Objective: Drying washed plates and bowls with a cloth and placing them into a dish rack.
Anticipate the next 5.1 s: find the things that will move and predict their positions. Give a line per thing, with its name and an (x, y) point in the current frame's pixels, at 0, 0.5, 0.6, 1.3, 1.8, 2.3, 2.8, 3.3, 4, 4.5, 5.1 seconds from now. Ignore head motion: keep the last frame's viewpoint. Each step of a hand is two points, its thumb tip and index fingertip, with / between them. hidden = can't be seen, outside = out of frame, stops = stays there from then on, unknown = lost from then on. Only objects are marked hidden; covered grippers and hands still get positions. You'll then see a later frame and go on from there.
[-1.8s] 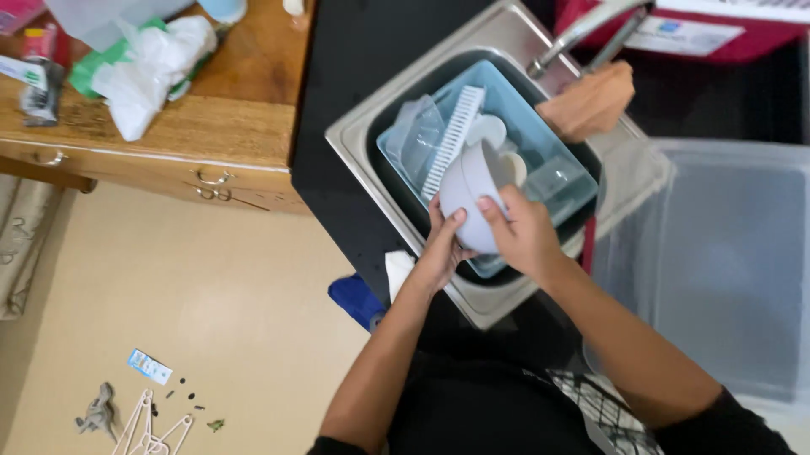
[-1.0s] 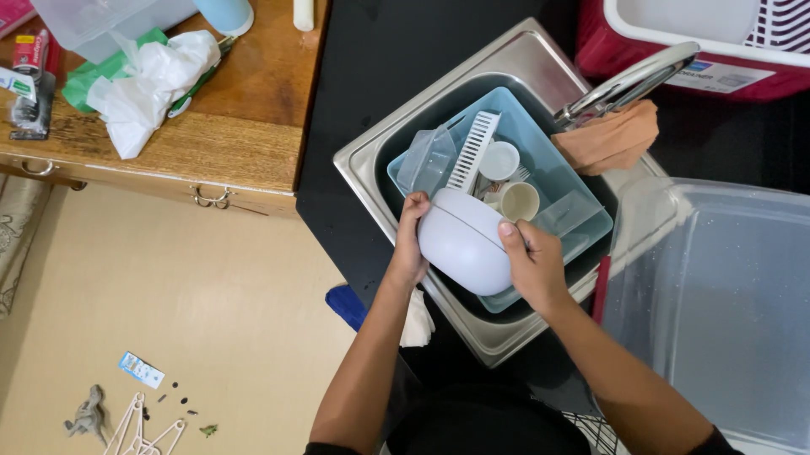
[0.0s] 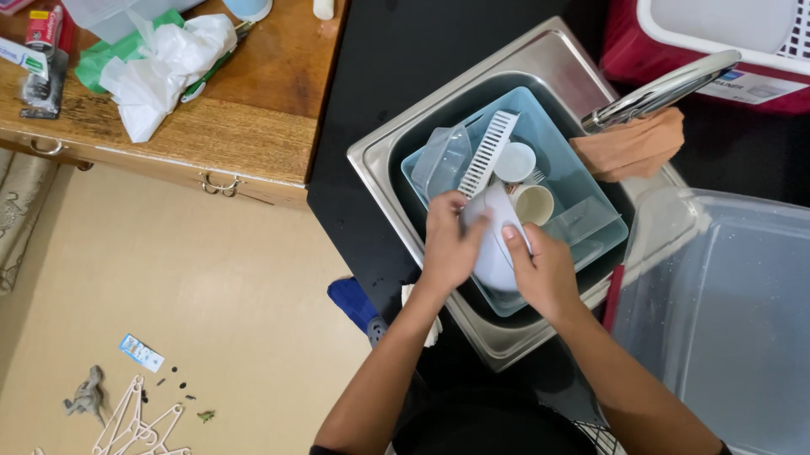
pale lavender bowl: (506, 225) (518, 223) (512, 225) (565, 195) (609, 244) (449, 291) (337, 326) (373, 367) (375, 316) (370, 312) (391, 311)
pale lavender bowl: (489, 246) (489, 232) (490, 235) (474, 217) (556, 184) (519, 191) stops
white drying cloth: (420, 315) (420, 315) (420, 315) (420, 315) (420, 315) (420, 315) (423, 320) (323, 365) (381, 342) (374, 355) (327, 310)
left hand: (492, 217)/(476, 205) (478, 214)/(462, 202) (477, 217)/(464, 200) (454, 199)/(446, 182) (519, 193)/(491, 183) (414, 309)/(407, 270) (317, 366)/(306, 330) (314, 363)/(322, 322) (310, 339)/(315, 304) (301, 346)/(307, 305) (317, 341)/(325, 293)
right hand: (505, 230)/(514, 247) (500, 242)/(510, 260) (512, 239)/(517, 257) (544, 225)/(557, 246) (622, 260)/(627, 292) (447, 361)/(442, 346) (425, 329)/(451, 296) (350, 361)/(336, 348) (389, 347)/(382, 330) (380, 364)/(375, 349) (331, 316)/(327, 294)

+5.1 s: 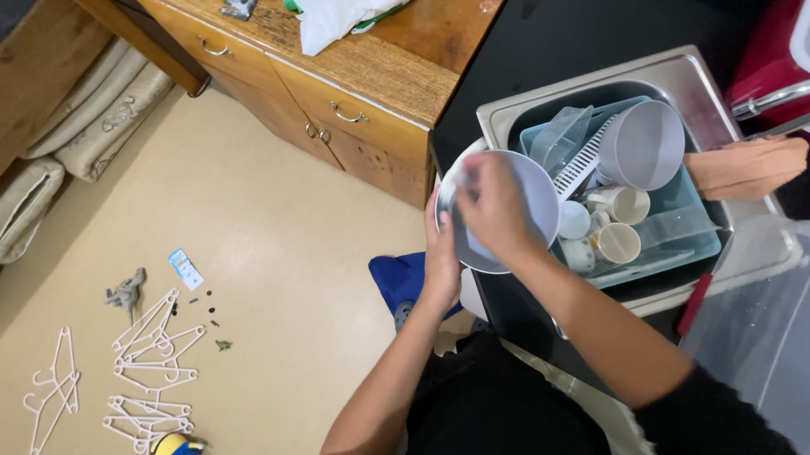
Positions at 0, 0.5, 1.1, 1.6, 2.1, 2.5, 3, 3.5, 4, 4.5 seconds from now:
pale lavender bowl: (501, 211) (464, 217) (481, 212) (475, 200) (479, 190) (493, 191) (443, 209) (429, 224) (455, 254) (472, 220)
white drying cloth: (453, 190) (481, 183) (493, 202) (467, 210) (444, 217) (474, 181) (495, 242) (483, 223) (440, 192) (465, 159)
left hand: (435, 214)/(441, 189) (417, 207)/(423, 188) (432, 200)/(428, 180) (423, 205)/(415, 182) (427, 207)/(424, 184) (452, 215)/(437, 184) (387, 201)/(426, 197) (371, 219)/(401, 202) (431, 208)/(454, 232) (431, 215)/(449, 239)
right hand: (449, 201)/(454, 179) (494, 180)/(494, 167) (496, 221)/(484, 206) (485, 224)/(477, 211) (453, 236)/(447, 227) (471, 186)/(458, 180) (480, 234)/(462, 218) (498, 245)/(493, 217) (450, 219)/(430, 205) (473, 176)/(461, 148)

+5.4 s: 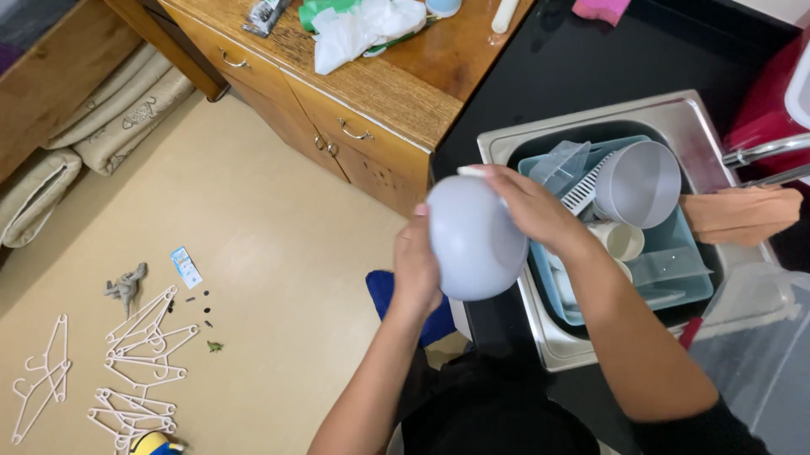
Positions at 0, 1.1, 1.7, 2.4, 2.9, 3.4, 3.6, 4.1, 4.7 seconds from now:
pale lavender bowl: (476, 238) (461, 239) (467, 247) (477, 250) (483, 253) (484, 266) (451, 229) (460, 222) (465, 294)
white drying cloth: (473, 172) (497, 193) (501, 209) (470, 193) (529, 230) (499, 223) (467, 264) (463, 227) (476, 255)
left hand: (411, 211)/(444, 207) (403, 236)/(441, 246) (409, 223)/(446, 227) (445, 211)/(470, 242) (427, 230)/(451, 232) (429, 236)/(457, 232) (402, 220)/(432, 215) (428, 216)/(457, 241) (456, 235)/(468, 253)
right hand: (499, 167)/(473, 162) (517, 194)/(488, 174) (516, 198)/(499, 167) (483, 212)/(467, 187) (527, 199)/(500, 177) (508, 217)/(494, 185) (472, 284)/(471, 237) (462, 262)/(455, 217) (477, 244)/(457, 211)

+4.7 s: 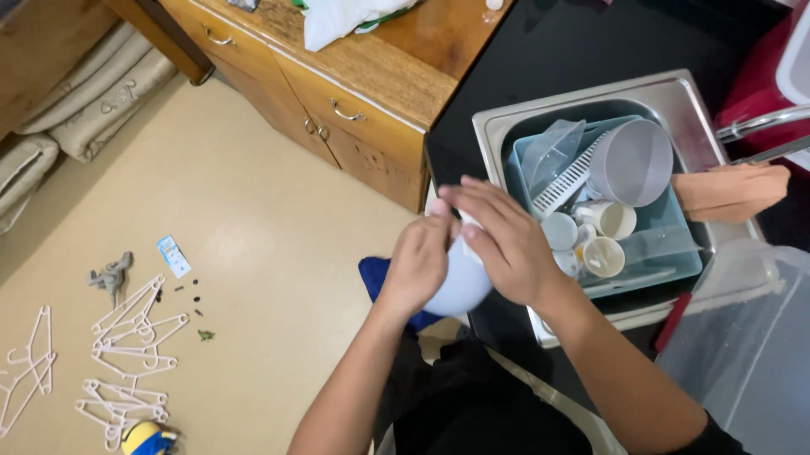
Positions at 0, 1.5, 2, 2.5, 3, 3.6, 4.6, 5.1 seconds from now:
pale lavender bowl: (458, 272) (480, 244) (521, 197) (474, 208) (473, 223) (451, 221) (483, 209) (463, 211)
white drying cloth: (470, 231) (505, 222) (618, 216) (497, 274) (450, 265) (493, 238) (467, 202) (420, 233)
left hand: (449, 211)/(461, 231) (479, 267)/(483, 263) (457, 250)/(469, 222) (418, 203)/(456, 196) (424, 226)/(430, 200) (412, 229)/(412, 192) (444, 235)/(441, 217) (404, 223)/(438, 223)
right hand: (471, 220)/(450, 187) (511, 234)/(500, 192) (617, 190)/(571, 179) (497, 280)/(492, 252) (471, 277)/(449, 249) (498, 261)/(480, 237) (461, 220)/(451, 211) (422, 265)/(420, 224)

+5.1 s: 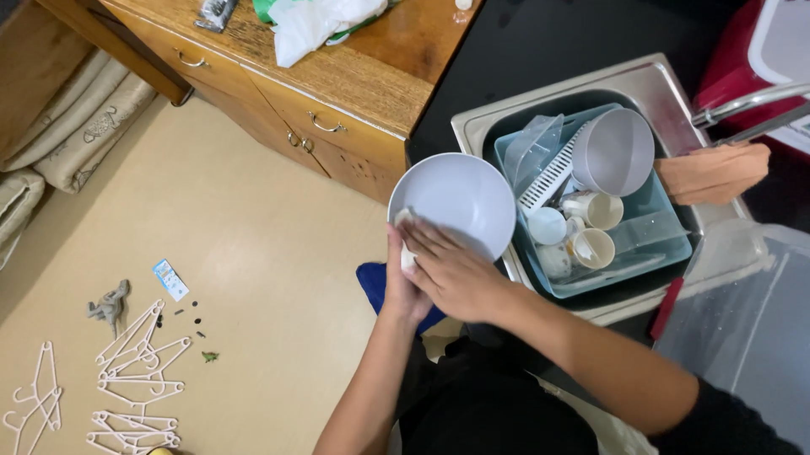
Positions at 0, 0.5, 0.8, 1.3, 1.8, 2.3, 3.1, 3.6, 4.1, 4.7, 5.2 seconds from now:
pale lavender bowl: (453, 212) (433, 208) (449, 222) (506, 197) (669, 297) outside outside stops
pale lavender bowl: (614, 152) (614, 152) (614, 152) (614, 152) (614, 152) (614, 152) (638, 160) (606, 151) (535, 209) (564, 247) (549, 202)
white drying cloth: (406, 240) (449, 235) (457, 193) (582, 205) (737, 237) outside (808, 249) (711, 301) (596, 223) (585, 194) (654, 229)
left hand: (391, 230)/(427, 228) (378, 224)/(412, 211) (437, 248)/(407, 218) (408, 223)/(448, 206) (696, 262)/(666, 255) outside (739, 92)/(737, 83) (630, 159)/(632, 156) (553, 220)/(559, 216) (567, 243)/(572, 250) (525, 175)/(554, 168)
right hand: (411, 272)/(407, 231) (432, 257)/(455, 237) (477, 189)/(453, 204) (574, 209)/(555, 194) (763, 219)/(731, 211) outside outside/(809, 232) (742, 295)/(717, 282) (609, 252)/(631, 220) (597, 187)/(574, 193) (633, 246)/(654, 206)

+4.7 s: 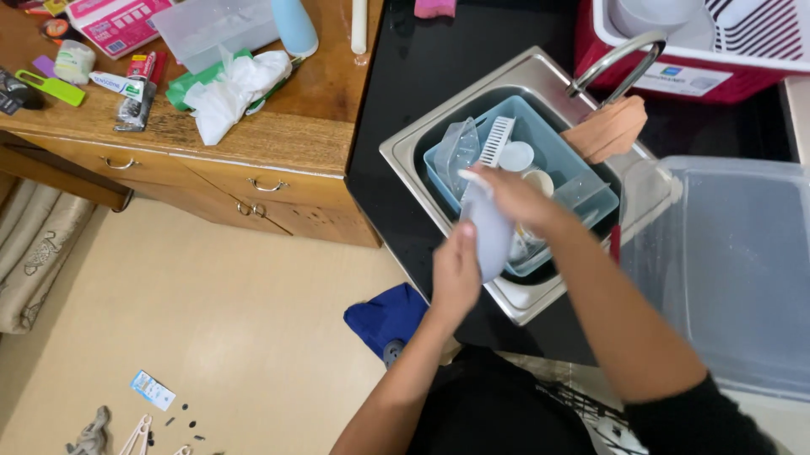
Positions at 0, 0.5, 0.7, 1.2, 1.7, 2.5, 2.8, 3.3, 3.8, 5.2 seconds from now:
pale lavender bowl: (486, 231) (462, 196) (486, 214) (468, 201) (425, 229) (453, 227) (442, 275) (459, 255) (424, 231) (418, 234)
white drying cloth: (475, 179) (523, 191) (514, 159) (499, 155) (429, 188) (466, 181) (403, 206) (439, 197) (415, 236) (463, 209)
left hand: (466, 226)/(477, 230) (414, 177)/(438, 165) (442, 189)/(462, 188) (420, 183)/(436, 183) (373, 220)/(392, 211) (386, 241)/(408, 240) (379, 220)/(407, 222) (428, 216)/(437, 215) (379, 208)/(394, 200) (350, 239)/(377, 267)
right hand: (479, 171)/(469, 182) (511, 210)/(517, 172) (527, 142)/(496, 145) (511, 150)/(483, 135) (440, 183)/(425, 162) (469, 174)/(444, 164) (417, 228)/(393, 204) (437, 190)/(423, 197) (425, 254)/(408, 221) (456, 196)/(430, 153)

